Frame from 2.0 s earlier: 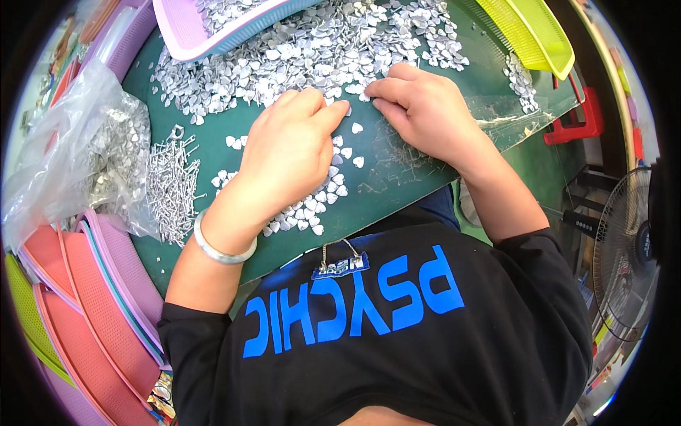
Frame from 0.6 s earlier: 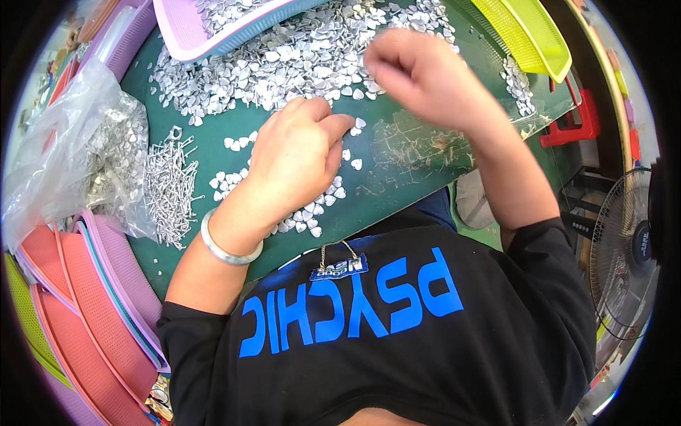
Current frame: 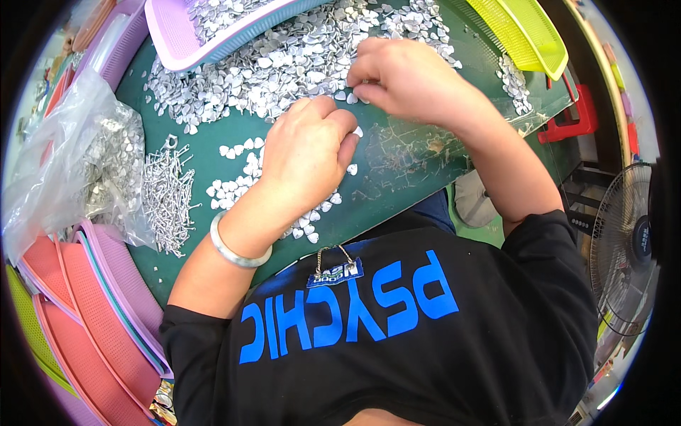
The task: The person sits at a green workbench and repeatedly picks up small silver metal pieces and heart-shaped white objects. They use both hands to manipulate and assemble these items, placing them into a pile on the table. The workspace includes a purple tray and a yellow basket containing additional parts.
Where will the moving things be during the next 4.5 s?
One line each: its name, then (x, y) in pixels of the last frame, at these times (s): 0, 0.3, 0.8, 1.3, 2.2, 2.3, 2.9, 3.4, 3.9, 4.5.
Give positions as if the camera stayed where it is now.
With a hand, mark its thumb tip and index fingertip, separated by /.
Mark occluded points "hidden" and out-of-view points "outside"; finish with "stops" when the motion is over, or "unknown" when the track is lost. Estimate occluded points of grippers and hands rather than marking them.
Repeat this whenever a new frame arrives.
small silver heart piece: (358, 132) (358, 132) (354, 134) (360, 148) (355, 151) (355, 151) hidden hidden hidden hidden
small silver heart piece: hidden hidden hidden hidden (370, 105) (371, 104) (360, 117) (346, 129) hidden hidden
left hand: (351, 138)/(347, 129) (343, 146)/(337, 140) (335, 148)/(345, 140) (331, 152)/(357, 142) (336, 131)/(340, 124) (327, 139)/(335, 134) (301, 143)/(317, 134) (294, 149)/(314, 137) (292, 145)/(308, 127) (303, 135)/(313, 121)
right hand: (364, 87)/(363, 85) (362, 110)/(363, 110) (360, 116)/(354, 117) (383, 115)/(373, 109) (377, 109)/(376, 105) (385, 105)/(381, 101) (378, 125)/(378, 117) (366, 148)/(362, 138) (336, 121)/(328, 111) (368, 112)/(367, 101)

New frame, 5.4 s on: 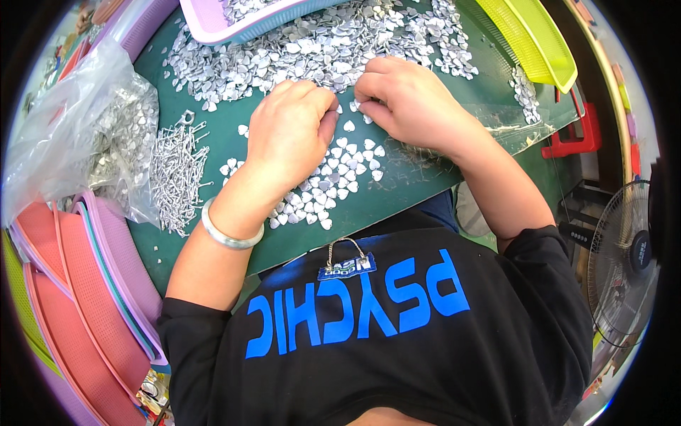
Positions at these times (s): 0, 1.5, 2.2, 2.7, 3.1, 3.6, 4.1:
left hand: (330, 117)/(331, 108) (321, 124)/(322, 112) (316, 123)/(322, 113) (305, 114)/(309, 107) (321, 108)/(310, 108) (313, 111)/(307, 114) (301, 114)/(305, 112)
right hand: (366, 105)/(366, 99) (377, 112)/(369, 112) (354, 102)/(355, 99) (338, 111)/(342, 105) (358, 48)/(356, 53) (347, 96)/(338, 89) (361, 88)/(350, 88)

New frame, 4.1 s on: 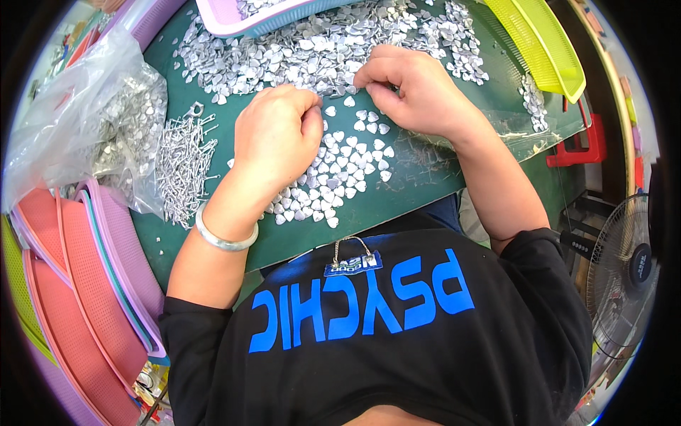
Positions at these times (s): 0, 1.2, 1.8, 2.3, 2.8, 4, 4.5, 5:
left hand: (312, 111)/(315, 108) (328, 111)/(328, 107) (320, 116)/(329, 106) (330, 117)/(346, 106) (323, 117)/(338, 107) (314, 112)/(335, 100) (308, 111)/(321, 102) (327, 119)/(348, 105)
right hand: (373, 88)/(361, 87) (345, 95)/(347, 92) (367, 88)/(359, 87) (371, 94)/(362, 89) (370, 105)/(356, 99) (373, 82)/(371, 79) (346, 106)/(346, 100) (382, 59)/(372, 61)

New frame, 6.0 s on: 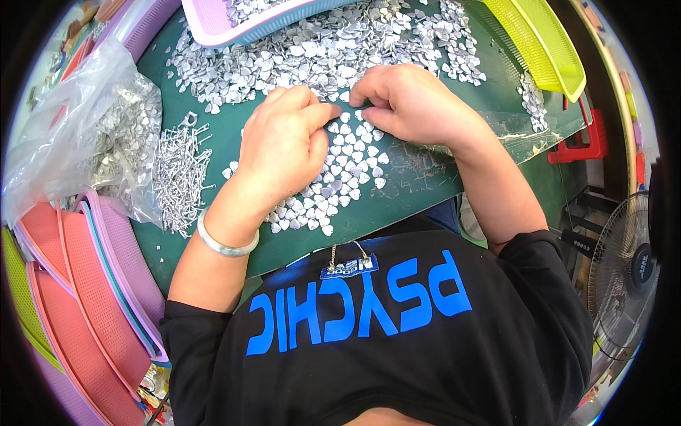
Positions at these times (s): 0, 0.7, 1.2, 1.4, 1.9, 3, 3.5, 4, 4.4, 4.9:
left hand: (314, 126)/(332, 115) (311, 126)/(331, 113) (301, 118)/(315, 97) (296, 115)/(312, 94) (310, 122)/(325, 107) (324, 112)/(327, 107) (315, 116)/(324, 108) (325, 126)/(346, 113) (320, 130)/(348, 116) (314, 129)/(339, 121)
right hand: (371, 111)/(363, 107) (365, 107)/(357, 103) (361, 108)/(353, 100) (358, 104)/(346, 96) (367, 103)/(360, 100) (371, 106)/(366, 101) (382, 79)/(370, 76) (376, 96)/(360, 91) (376, 90)/(362, 84) (368, 102)/(354, 94)

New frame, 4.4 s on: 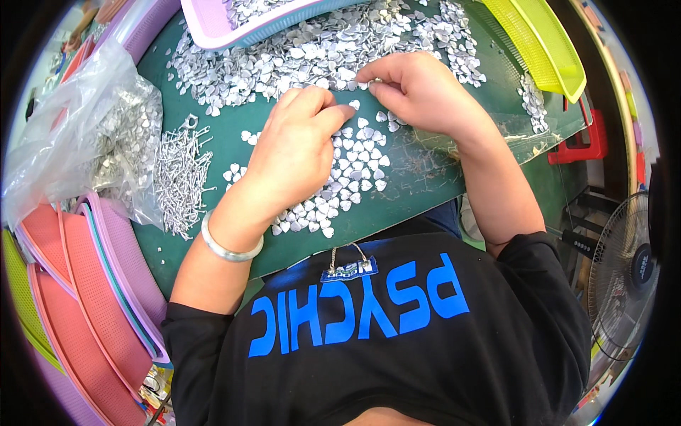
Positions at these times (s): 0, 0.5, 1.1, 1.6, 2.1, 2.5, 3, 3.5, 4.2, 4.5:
left hand: (320, 132)/(348, 118) (314, 131)/(339, 124) (313, 125)/(332, 115) (330, 121)/(341, 112) (335, 123)/(338, 117) (321, 106)/(333, 95) (333, 107)/(337, 98) (327, 116)/(332, 109) (338, 102)/(340, 94) (337, 112)/(340, 103)
right hand: (375, 92)/(362, 86) (368, 104)/(354, 96) (353, 99)/(348, 95) (388, 45)/(381, 45) (370, 101)/(357, 92) (375, 86)/(361, 81) (377, 96)/(362, 93) (377, 99)/(360, 90) (374, 83)/(361, 76) (373, 94)/(365, 91)

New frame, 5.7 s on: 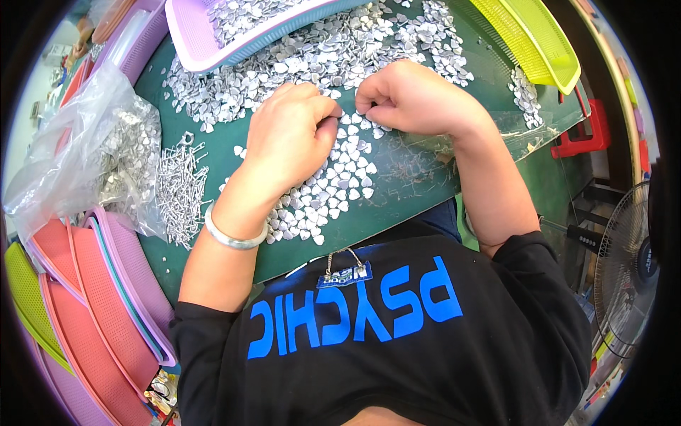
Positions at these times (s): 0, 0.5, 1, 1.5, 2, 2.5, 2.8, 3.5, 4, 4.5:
left hand: (328, 121)/(331, 116) (318, 124)/(337, 118) (330, 110)/(351, 98) (350, 107)/(355, 98) (342, 114)/(343, 107) (335, 112)/(354, 102) (333, 118)/(355, 107) (302, 116)/(326, 100) (311, 122)/(335, 111) (319, 119)/(343, 109)
right hand: (373, 108)/(365, 106) (376, 94)/(367, 88) (375, 95)/(368, 95) (385, 104)/(379, 98) (383, 108)/(384, 104) (384, 96)/(380, 92) (398, 117)/(385, 112) (394, 110)/(381, 102) (385, 100)/(370, 95) (391, 97)/(375, 88)

